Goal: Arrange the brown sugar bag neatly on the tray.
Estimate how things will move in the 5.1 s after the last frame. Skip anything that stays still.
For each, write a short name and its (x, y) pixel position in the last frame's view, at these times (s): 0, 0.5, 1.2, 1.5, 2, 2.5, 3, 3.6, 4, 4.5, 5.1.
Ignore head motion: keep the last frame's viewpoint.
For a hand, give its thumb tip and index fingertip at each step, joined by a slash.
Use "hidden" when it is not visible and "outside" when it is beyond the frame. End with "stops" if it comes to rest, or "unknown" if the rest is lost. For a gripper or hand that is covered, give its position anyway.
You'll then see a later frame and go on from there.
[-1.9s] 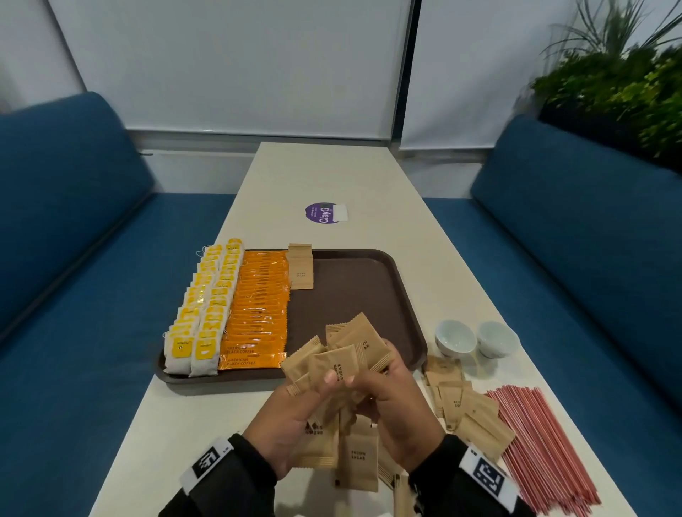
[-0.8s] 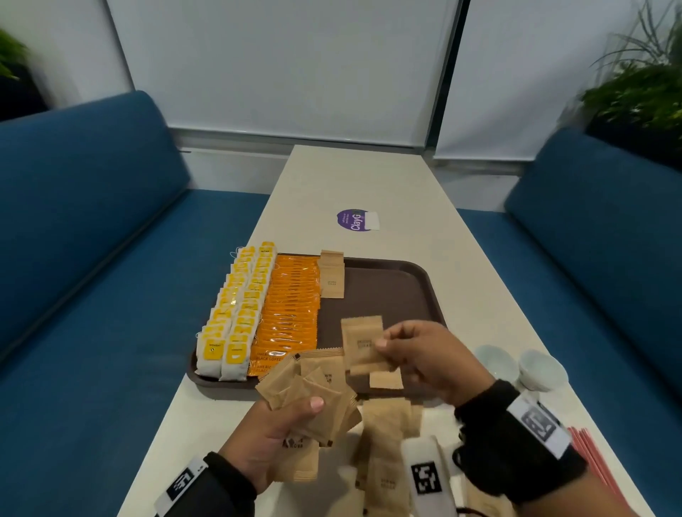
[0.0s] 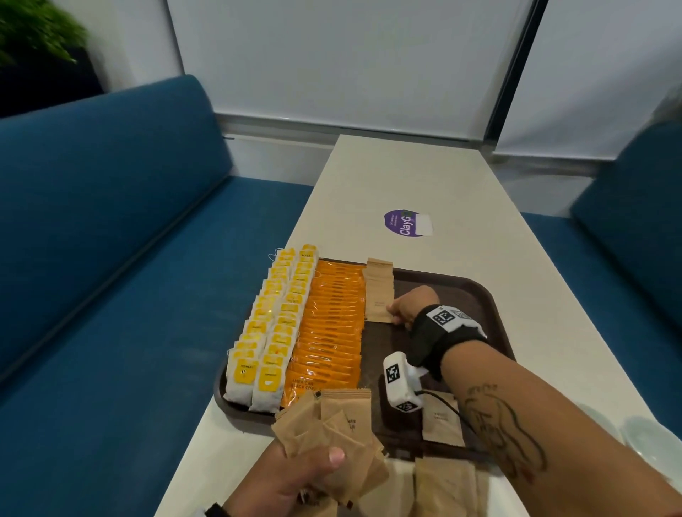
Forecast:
bunch of brown sugar packets: (328, 446) (336, 464) (358, 495) (348, 463) (340, 439) (333, 443) (341, 452) (352, 476) (345, 468) (328, 453) (328, 449)
brown sugar packet: (346, 411) (359, 424) (395, 453) (389, 421) (399, 320) (379, 314) (380, 317) (380, 317) (380, 317) hidden hidden
brown sugar packet: (442, 419) (442, 419) (442, 419) (442, 419) (442, 419) (442, 419) (442, 419) (443, 410) (421, 351) (385, 318) (381, 317)
brown sugar packet: hidden hidden hidden hidden (375, 418) (366, 423) (377, 436) (391, 465) (383, 456) (361, 435) (358, 427)
left hand: (345, 466)/(349, 412) (356, 495)/(361, 429) outside/(379, 449) (370, 485)/(369, 431) (360, 485)/(360, 415) (348, 483)/(354, 410) (359, 503)/(361, 423) outside/(371, 442) outside/(366, 439) (346, 499)/(350, 423) (339, 492)/(346, 418)
right hand: (383, 305)/(389, 313) (389, 369)/(393, 371) (409, 445)/(420, 452) (401, 415)/(411, 418) (410, 312)/(406, 321) (388, 305)/(393, 313) (436, 388)/(437, 365) (442, 410)/(437, 395) (431, 354)/(428, 348) (387, 314)/(399, 299) (385, 315)/(397, 304)

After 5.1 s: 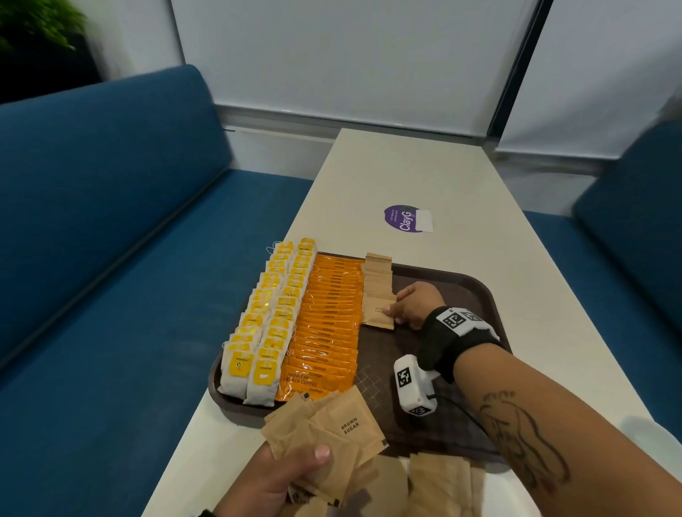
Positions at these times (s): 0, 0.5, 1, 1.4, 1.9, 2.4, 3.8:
bunch of brown sugar packets: (322, 443) (322, 444) (333, 468) (310, 465) (280, 458) (289, 455) (325, 475)
brown sugar packet: (353, 422) (355, 426) (371, 455) (399, 391) (379, 321) (376, 320) (373, 334)
left hand: (332, 487)/(341, 413) (338, 489)/(342, 410) (352, 494)/(360, 424) (344, 481)/(338, 435) (292, 515)/(307, 424) (307, 509)/(316, 426) (344, 459)/(349, 427)
right hand: (383, 310)/(395, 299) (385, 292)/(397, 295) (373, 447)/(389, 420) (408, 382)/(413, 388) (381, 324)/(390, 325) (383, 315)/(387, 322) (362, 471)/(381, 465)

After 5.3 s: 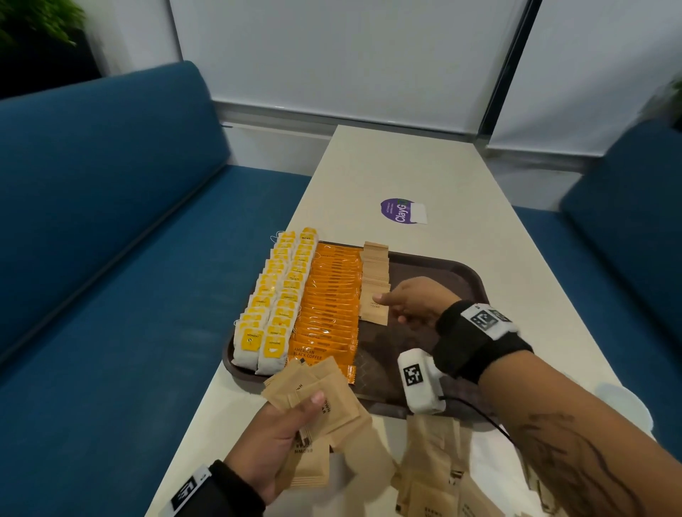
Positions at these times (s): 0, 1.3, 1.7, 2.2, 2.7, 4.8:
bunch of brown sugar packets: (313, 408) (312, 428) (305, 406) (304, 405) (312, 410) (309, 421)
brown sugar packet: hidden (405, 324) (374, 313) (373, 312) (372, 314) hidden
brown sugar packet: hidden (343, 435) (335, 408) (333, 406) (345, 407) (373, 321)
left hand: (324, 402)/(335, 381) (334, 444)/(334, 402) (327, 419)/(326, 386) (333, 420)/(321, 382) (349, 423)/(344, 382) (330, 413)/(335, 392)
right hand: (371, 296)/(386, 306) (413, 318)/(417, 317) (376, 312)/(385, 314) (374, 308)/(388, 311) (350, 421)/(363, 401) (376, 308)/(385, 300)

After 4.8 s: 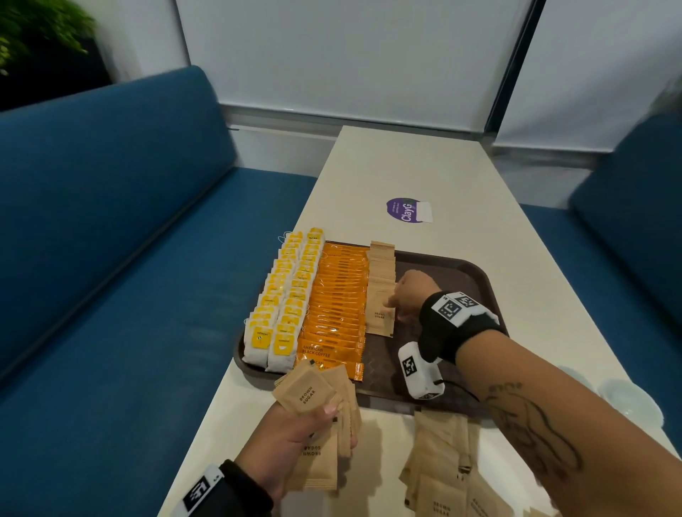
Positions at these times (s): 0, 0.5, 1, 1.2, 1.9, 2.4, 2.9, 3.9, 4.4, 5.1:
bunch of brown sugar packets: (319, 416) (345, 449) (340, 460) (329, 443) (327, 416) (338, 421) (353, 474) (323, 426) (326, 421) (338, 413)
brown sugar packet: hidden hidden (358, 425) (392, 359) (381, 323) (380, 329) (380, 329) hidden hidden hidden
brown sugar packet: hidden hidden hidden (313, 404) (312, 385) (327, 385) (355, 404) (381, 330) (380, 333) (381, 343)
brown sugar packet: hidden hidden hidden hidden hidden hidden hidden (307, 460) (309, 454) (343, 457)
left hand: (339, 408)/(344, 388) (370, 452)/(381, 426) (372, 497)/(380, 443) (361, 459)/(359, 424) (348, 420)/(352, 394) (361, 427)/(364, 405) (377, 480)/(379, 433) (338, 422)/(340, 391) (336, 415)/(341, 389) (341, 408)/(348, 383)
right hand: (383, 306)/(391, 298) (333, 418)/(347, 393) (361, 419)/(377, 423) (402, 351)/(404, 360) (390, 322)/(393, 328) (370, 314)/(380, 319) (353, 417)/(370, 410) (386, 317)/(390, 317) (385, 312)/(392, 313) (339, 482)/(373, 448)

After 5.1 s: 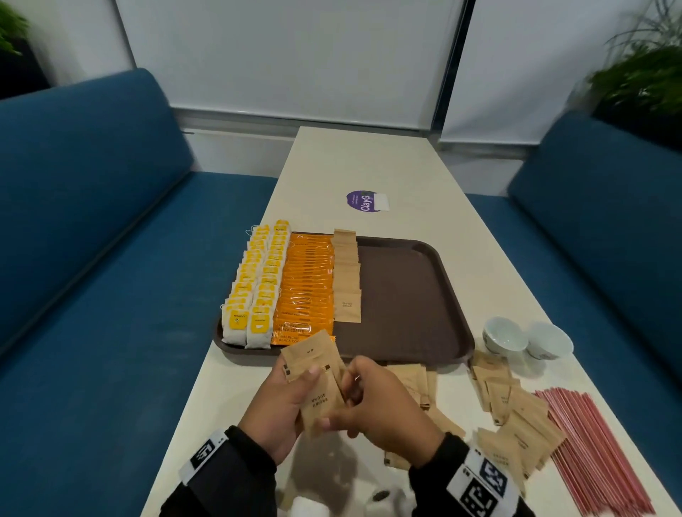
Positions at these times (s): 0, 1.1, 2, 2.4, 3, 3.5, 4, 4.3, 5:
bunch of brown sugar packets: (314, 370) (300, 357) (302, 359) (309, 365) (305, 366) (294, 358) (300, 357) (308, 361) (303, 381)
brown sugar packet: (322, 403) (357, 299) (348, 309) (348, 309) (348, 309) hidden hidden hidden hidden
brown sugar packet: hidden hidden hidden (331, 379) (345, 357) (350, 319) stops
left hand: (317, 366)/(321, 345) (301, 351)/(298, 330) (307, 365)/(303, 332) (324, 371)/(316, 341) (311, 367)/(311, 345) (296, 356)/(295, 337) (303, 354)/(298, 336) (317, 363)/(310, 340) (313, 392)/(303, 367)
right hand: (319, 424)/(346, 392) (364, 295)/(365, 293) (355, 294)/(366, 292) (331, 387)/(352, 382) (354, 354)/(356, 354) (355, 309)/(358, 306) (352, 291)/(362, 298) (323, 370)/(339, 352) (322, 410)/(341, 401)

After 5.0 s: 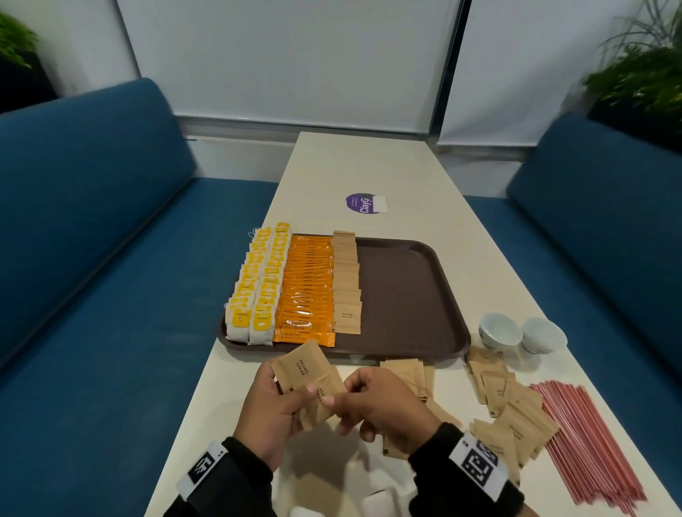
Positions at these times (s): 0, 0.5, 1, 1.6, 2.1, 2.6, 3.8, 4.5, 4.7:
bunch of brown sugar packets: (304, 374) (300, 370) (299, 366) (304, 364) (310, 374) (299, 374) (306, 359) (311, 368) (304, 370)
brown sugar packet: (324, 397) (364, 314) (349, 322) (346, 322) (346, 322) hidden hidden hidden hidden
brown sugar packet: hidden hidden hidden hidden (333, 377) (355, 319) (347, 328) hidden hidden
left hand: (313, 385)/(304, 361) (295, 361)/(301, 351) (293, 360)/(298, 344) (310, 365)/(298, 341) (322, 377)/(312, 353) (307, 382)/(297, 353) (314, 359)/(299, 343) (306, 362)/(310, 355) (298, 366)/(299, 357)
right hand: (322, 401)/(340, 393) (369, 312)/(367, 304) (352, 318)/(360, 318) (344, 305)/(354, 300) (336, 390)/(349, 373) (368, 304)/(366, 305) (352, 307)/(361, 302) (364, 317)/(365, 315) (363, 312)/(358, 304)

